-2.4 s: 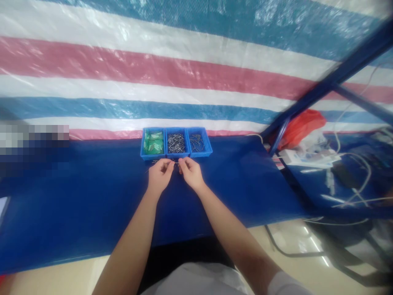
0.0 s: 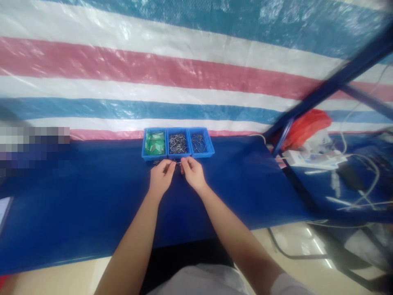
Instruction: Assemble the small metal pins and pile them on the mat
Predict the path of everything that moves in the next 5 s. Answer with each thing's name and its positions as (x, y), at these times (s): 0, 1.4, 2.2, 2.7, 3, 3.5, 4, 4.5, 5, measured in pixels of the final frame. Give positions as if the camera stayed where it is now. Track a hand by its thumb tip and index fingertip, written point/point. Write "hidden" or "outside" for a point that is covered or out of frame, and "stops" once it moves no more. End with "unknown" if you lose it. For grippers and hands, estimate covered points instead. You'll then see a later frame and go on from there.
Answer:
right hand: (182, 158)/(183, 168) (182, 158)/(182, 168) (182, 158)/(182, 169) (183, 158)/(182, 168) (183, 158)/(182, 167) (182, 159)/(182, 168) (176, 164)/(176, 165) (179, 162)/(180, 163) (179, 161)/(180, 163)

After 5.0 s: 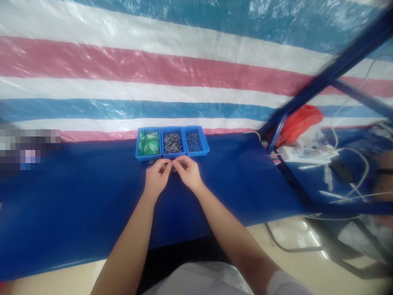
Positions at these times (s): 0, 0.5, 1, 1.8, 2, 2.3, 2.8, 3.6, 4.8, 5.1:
right hand: (173, 161)/(174, 163) (174, 159)/(174, 169) (170, 164)/(170, 163) (175, 160)/(174, 170) (176, 158)/(176, 171) (170, 164)/(171, 162) (174, 160)/(174, 172) (174, 160)/(172, 164) stops

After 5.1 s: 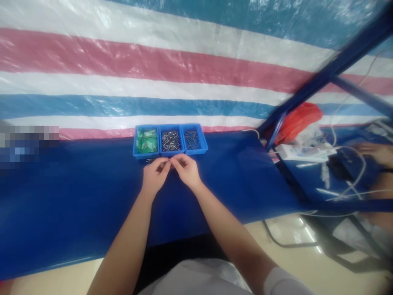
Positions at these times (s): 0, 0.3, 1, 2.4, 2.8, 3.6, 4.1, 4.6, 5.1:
left hand: (170, 163)/(170, 162) (169, 163)/(169, 161) (167, 161)/(168, 163) (169, 163)/(168, 163) (166, 161)/(166, 167) (168, 164)/(169, 161) (167, 162)/(169, 165) (163, 159)/(164, 166) (161, 159)/(163, 165)
right hand: (171, 159)/(171, 161) (171, 159)/(171, 160) (170, 159)/(170, 162) (175, 155)/(176, 168) (171, 158)/(173, 163) (170, 160)/(172, 161) (171, 159)/(171, 167) (171, 158)/(171, 168) (171, 159)/(173, 159)

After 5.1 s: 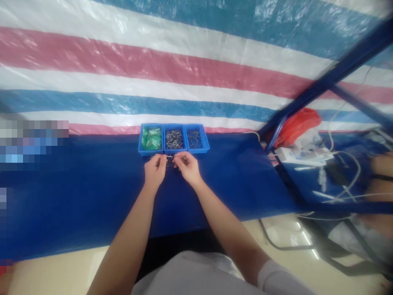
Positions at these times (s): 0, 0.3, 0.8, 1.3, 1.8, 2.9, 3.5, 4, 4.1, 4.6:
small metal pin: hidden hidden hidden hidden (172, 164) (174, 159) stops
right hand: (175, 157)/(176, 157) (178, 156)/(178, 155) (179, 156)/(180, 145) (175, 165)/(168, 162) (174, 166)/(167, 166) (171, 160)/(170, 158) (175, 156)/(175, 155) (173, 158)/(174, 156) (173, 158)/(174, 158) (175, 157)/(176, 160)

